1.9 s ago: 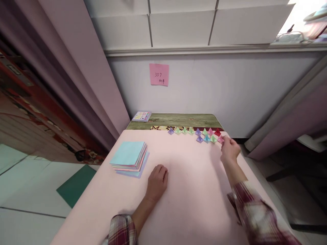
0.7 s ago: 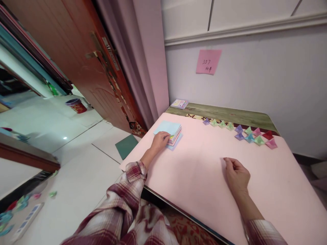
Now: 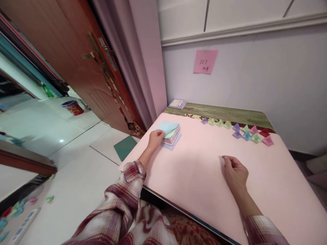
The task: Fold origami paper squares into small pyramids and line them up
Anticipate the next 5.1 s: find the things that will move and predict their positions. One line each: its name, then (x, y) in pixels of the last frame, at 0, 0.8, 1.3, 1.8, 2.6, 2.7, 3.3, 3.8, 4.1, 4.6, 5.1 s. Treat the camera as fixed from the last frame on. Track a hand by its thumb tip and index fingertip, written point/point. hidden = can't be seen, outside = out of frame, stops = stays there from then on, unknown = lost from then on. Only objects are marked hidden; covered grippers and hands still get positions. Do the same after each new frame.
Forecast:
light blue origami paper: (168, 128) (208, 155) (204, 151) (206, 150) (208, 150) (211, 148) (209, 144) (212, 142) (211, 141) (212, 142) (216, 146)
left hand: (166, 132)/(165, 134) (195, 162)/(203, 160) (196, 154)/(195, 145) (196, 155)/(202, 154) (199, 153)/(201, 150) (202, 153)/(201, 152) (209, 142)/(206, 140) (220, 144)/(213, 139) (218, 144)/(214, 143) (223, 149)/(218, 146) (218, 147)/(215, 147)
right hand: (225, 157)/(224, 158) (219, 164)/(215, 150) (217, 157)/(216, 156) (214, 153)/(220, 147) (214, 152)/(219, 146) (217, 150)/(221, 146) (225, 149)/(226, 141) (221, 156)/(220, 149) (223, 155)/(224, 152) (228, 151)/(231, 148) (224, 152)/(223, 153)

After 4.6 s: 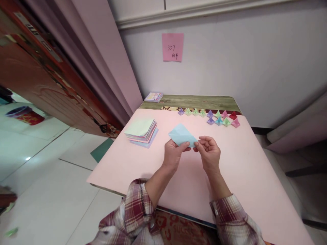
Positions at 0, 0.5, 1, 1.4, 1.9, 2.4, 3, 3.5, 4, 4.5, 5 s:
light blue origami paper: (183, 135) (188, 139) (187, 141) (188, 143) (185, 143) (186, 149) (187, 147) stops
left hand: (191, 142)/(188, 139) (187, 141)/(185, 140) (181, 137)/(182, 136) (186, 140)/(184, 140) (187, 145)/(185, 145) (187, 150)/(184, 149) (187, 148)/(187, 146) stops
right hand: (197, 143)/(200, 139) (193, 145)/(194, 146) (193, 146)/(193, 146) (192, 146)/(192, 145) (193, 144)/(193, 142) (189, 148)/(187, 147) (189, 145)/(188, 146) (188, 146)/(189, 145) (190, 145)/(189, 145) stops

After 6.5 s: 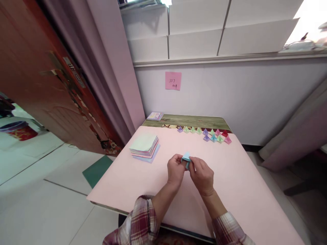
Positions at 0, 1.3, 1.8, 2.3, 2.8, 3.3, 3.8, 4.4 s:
light blue origami paper: (186, 159) (183, 162) (185, 159) (191, 155) (192, 156) (191, 156) (191, 158) (189, 160)
left hand: (189, 160)/(186, 160) (183, 156)/(181, 156) (184, 153)/(182, 154) (186, 151)/(188, 152) (192, 160)/(189, 153) (190, 159)/(187, 154) (190, 157)/(187, 154) (188, 155)/(187, 159)
right hand: (193, 161)/(190, 158) (192, 163)/(188, 157) (189, 155)/(189, 157) (198, 155)/(195, 154) (197, 160)/(196, 153) (195, 161)/(194, 154) (193, 163)/(193, 154) (192, 162)/(191, 160)

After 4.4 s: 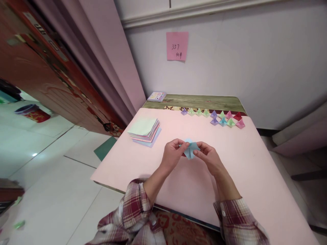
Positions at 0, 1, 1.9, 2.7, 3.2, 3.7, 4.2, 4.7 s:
left hand: (189, 143)/(188, 147) (192, 149)/(189, 146) (185, 143)/(184, 146) (185, 146)/(186, 146) (191, 148)/(186, 151) (188, 148)/(183, 142) (189, 149)/(185, 146) (189, 148)/(188, 150)
right hand: (194, 151)/(193, 148) (191, 149)/(192, 151) (192, 152)/(190, 150) (193, 153)/(190, 151) (192, 152)/(191, 146) (194, 148)/(190, 147) (191, 153)/(191, 145) (188, 155)/(188, 157)

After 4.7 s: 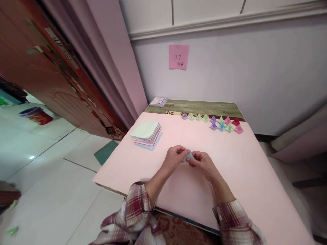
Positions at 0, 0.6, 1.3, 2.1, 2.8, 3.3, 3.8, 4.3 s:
light blue origami paper: (189, 157) (189, 156) (188, 157) (192, 148) (194, 146) (193, 147) (189, 147) (189, 150)
left hand: (189, 151)/(188, 153) (189, 154)/(186, 157) (191, 154)/(186, 159) (194, 155)/(191, 160) (193, 153)/(191, 149) stops
right hand: (188, 158)/(189, 160) (191, 153)/(191, 154) (192, 153)/(191, 156) (197, 149)/(195, 151) (199, 147)/(197, 149) (198, 148)/(196, 149) (194, 150)/(193, 150) (193, 150)/(191, 149)

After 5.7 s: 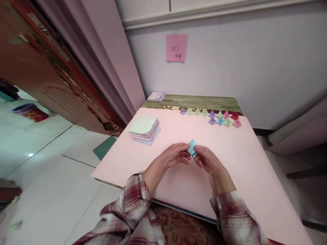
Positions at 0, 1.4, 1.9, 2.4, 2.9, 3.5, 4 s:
left hand: (191, 146)/(191, 150) (193, 150)/(190, 150) (188, 147)/(185, 148) (189, 148)/(186, 143) (190, 145)/(187, 148) (190, 145)/(188, 146) (192, 146)/(192, 142)
right hand: (195, 146)/(193, 154) (194, 145)/(193, 145) (192, 147)/(192, 147) (188, 153)/(188, 154) (192, 145)/(191, 147) (189, 147)/(189, 151) (195, 143)/(194, 143)

